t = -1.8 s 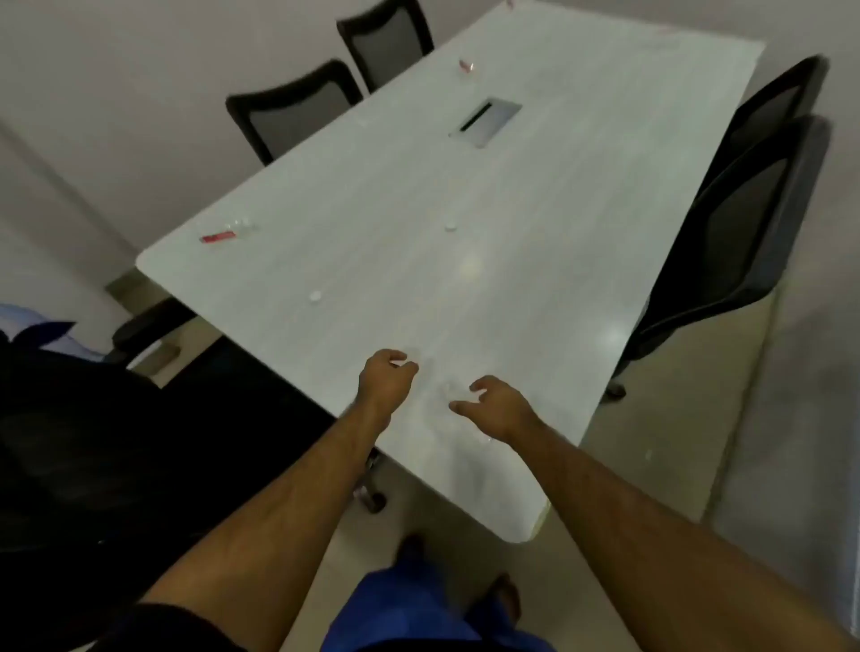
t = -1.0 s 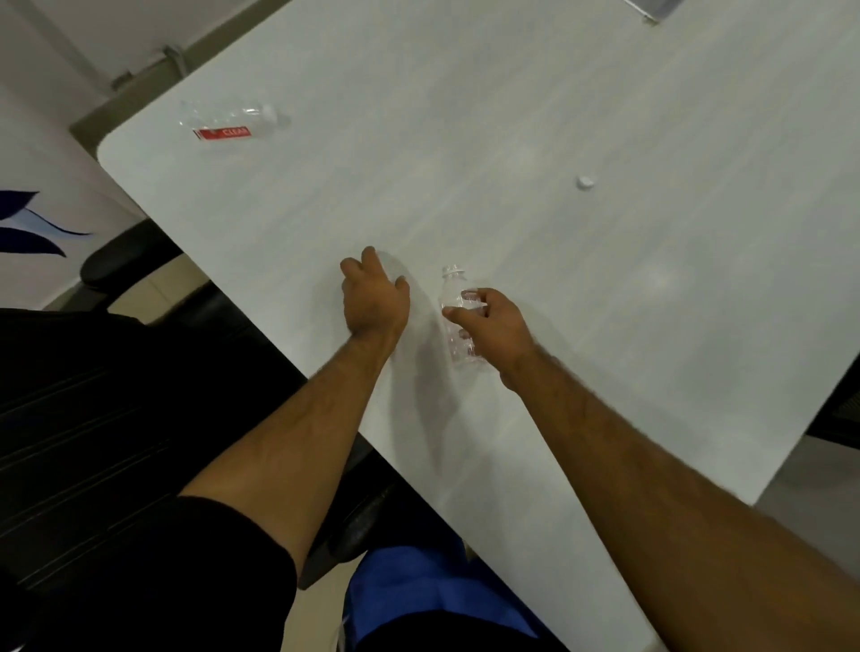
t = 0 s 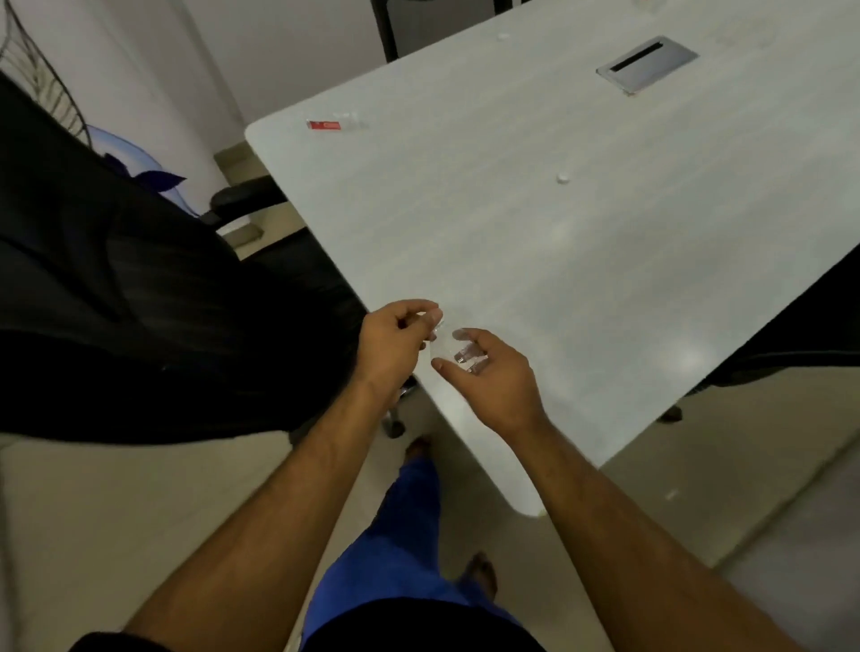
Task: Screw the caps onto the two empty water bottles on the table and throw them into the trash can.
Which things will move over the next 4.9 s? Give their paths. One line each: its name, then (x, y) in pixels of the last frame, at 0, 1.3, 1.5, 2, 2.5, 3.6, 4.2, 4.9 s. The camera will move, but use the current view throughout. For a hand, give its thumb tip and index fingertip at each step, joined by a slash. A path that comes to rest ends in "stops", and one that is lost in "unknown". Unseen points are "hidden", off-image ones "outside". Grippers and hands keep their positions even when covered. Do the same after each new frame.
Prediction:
clear bottle with red label: (460, 350) outside outside outside outside (213, 72) (23, 137) outside
clear bottle with red label: (332, 122) (332, 122) (332, 122) (332, 122) (332, 122) (330, 109) (78, 140) outside
white bottle cap: (433, 317) hidden hidden outside outside (229, 58) (16, 142) outside
left hand: (432, 313)/(435, 306) outside outside outside outside (310, 111)/(331, 109) (73, 134)/(68, 138) outside
right hand: (436, 357)/(453, 337) outside outside outside outside (228, 81)/(239, 95) (25, 148)/(40, 153) outside

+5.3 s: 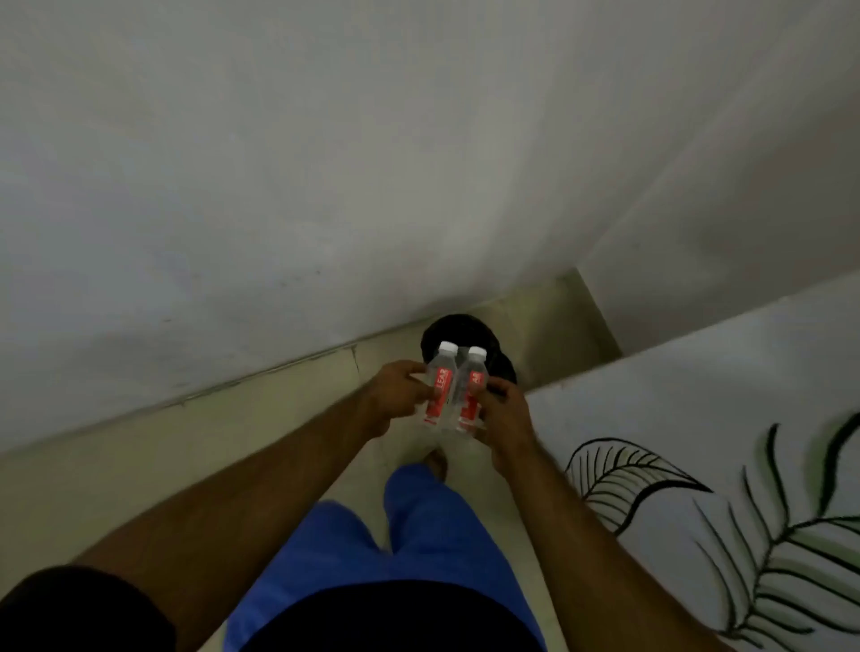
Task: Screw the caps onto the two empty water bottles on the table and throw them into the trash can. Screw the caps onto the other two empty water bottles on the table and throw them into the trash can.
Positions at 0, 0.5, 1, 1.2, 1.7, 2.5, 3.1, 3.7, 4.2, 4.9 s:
clear bottle with red label: (470, 391) (474, 344) (467, 342) (469, 334) hidden hidden hidden hidden hidden hidden
clear bottle with red label: (439, 384) (461, 333) (462, 334) (461, 326) hidden hidden hidden hidden hidden hidden
white bottle cap: (477, 352) (489, 324) (479, 335) (476, 324) hidden hidden hidden hidden hidden hidden
left hand: (441, 392)/(428, 370) (460, 338)/(456, 340) (455, 342)/(453, 342) (448, 345)/(451, 346) (527, 450)/(536, 449) unknown
right hand: (469, 384)/(473, 383) (473, 352)/(477, 347) (466, 357)/(471, 359) (458, 370)/(465, 368) (535, 493)/(537, 486) unknown

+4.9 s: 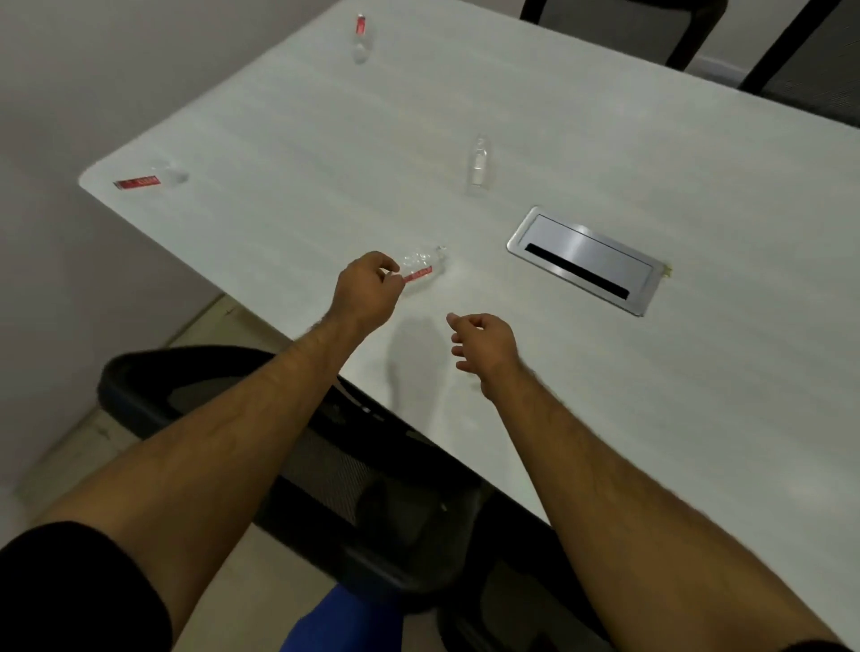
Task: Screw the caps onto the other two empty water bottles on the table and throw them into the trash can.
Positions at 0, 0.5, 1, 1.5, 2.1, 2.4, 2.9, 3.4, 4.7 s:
clear bottle with red label: (418, 268) (405, 271) (374, 319) (176, 369) outside outside (27, 199) (83, 135) (168, 211)
clear bottle with red label: (145, 177) (145, 177) (145, 177) (145, 177) (145, 177) (145, 177) (145, 177) hidden (168, 185)
white bottle cap: hidden (357, 226) (327, 252) (138, 254) outside outside outside (69, 88) (188, 173)
left hand: (394, 275)/(394, 270) (357, 228)/(362, 224) (328, 251)/(338, 245) (119, 301)/(138, 301) outside outside outside/(5, 146) (61, 87)/(76, 85) (157, 174)/(180, 178)
right hand: (450, 312)/(457, 324) (385, 250)/(420, 260) (352, 289)/(375, 300) (101, 378)/(189, 318) outside outside outside/(34, 174) (59, 88)/(71, 126) (157, 179)/(182, 198)

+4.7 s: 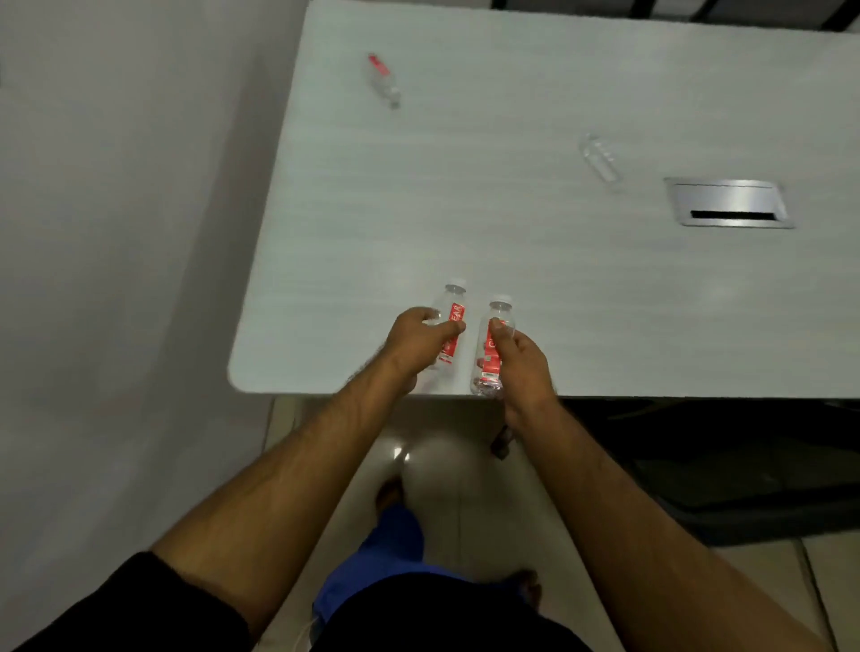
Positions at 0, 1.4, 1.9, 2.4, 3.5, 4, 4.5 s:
clear bottle with red label: (493, 350) outside outside outside outside hidden hidden
clear bottle with red label: (447, 325) outside outside outside outside hidden hidden
white bottle cap: (501, 300) outside outside outside outside hidden hidden
left hand: (473, 319)/(454, 311) outside outside outside outside unknown
right hand: (507, 323)/(501, 329) outside outside outside outside unknown

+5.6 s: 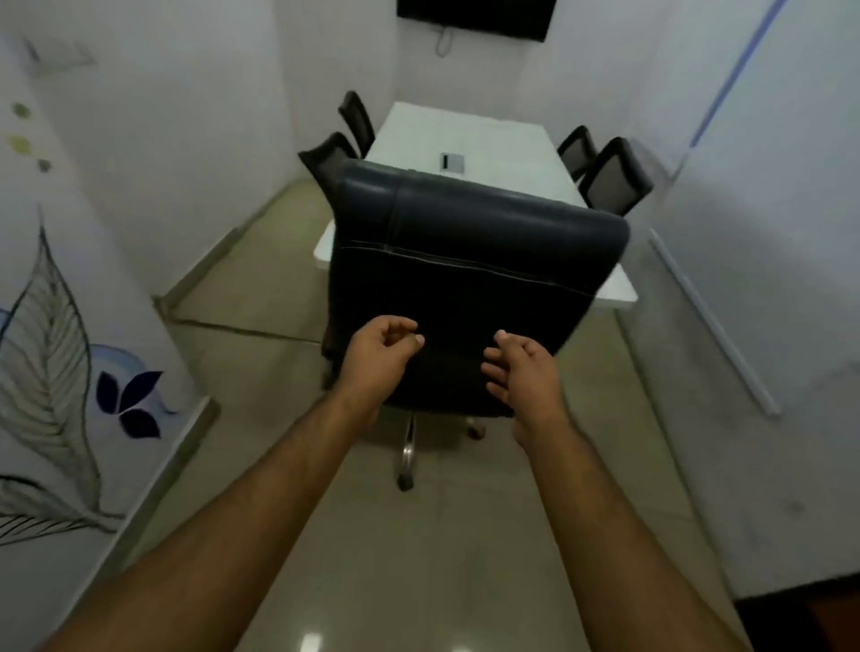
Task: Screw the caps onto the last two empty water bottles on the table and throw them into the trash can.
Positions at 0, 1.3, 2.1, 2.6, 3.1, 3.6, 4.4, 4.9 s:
white bottle cap: hidden (489, 207) (489, 207) (513, 183) (539, 157) hidden hidden hidden
left hand: (432, 341)/(432, 329) (661, 188)/(657, 187) (530, 199)/(515, 200) (496, 204)/(487, 205) (544, 153)/(541, 155) (551, 120)/(546, 123) (507, 120)/(505, 122) (484, 137)/(485, 134)
right hand: (509, 337)/(503, 343) (696, 192)/(691, 194) (558, 192)/(551, 194) (534, 208)/(520, 200) (554, 155)/(544, 160) (556, 122)/(553, 126) (508, 131)/(503, 134) (477, 142)/(472, 140)

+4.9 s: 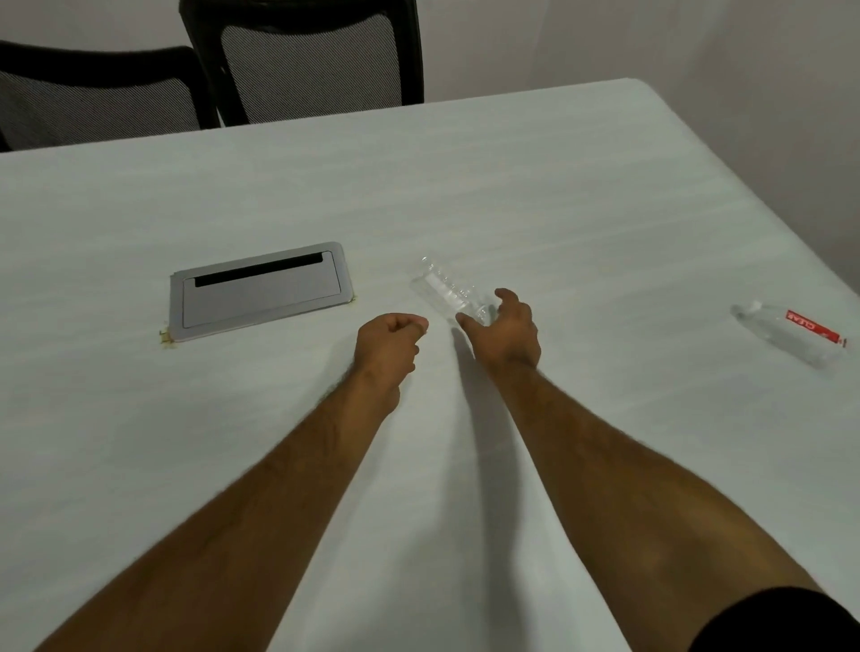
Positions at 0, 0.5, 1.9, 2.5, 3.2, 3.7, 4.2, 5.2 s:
clear bottle with red label: (454, 292) (469, 364) outside outside outside outside outside hidden
clear bottle with red label: (795, 332) (795, 332) (795, 332) (795, 332) (796, 330) (797, 329) outside hidden
left hand: (419, 322)/(425, 320) (454, 303)/(454, 308) outside outside outside (856, 311)/(777, 337) outside unknown
right hand: (462, 315)/(496, 294) (473, 346)/(483, 336) outside outside outside outside outside unknown

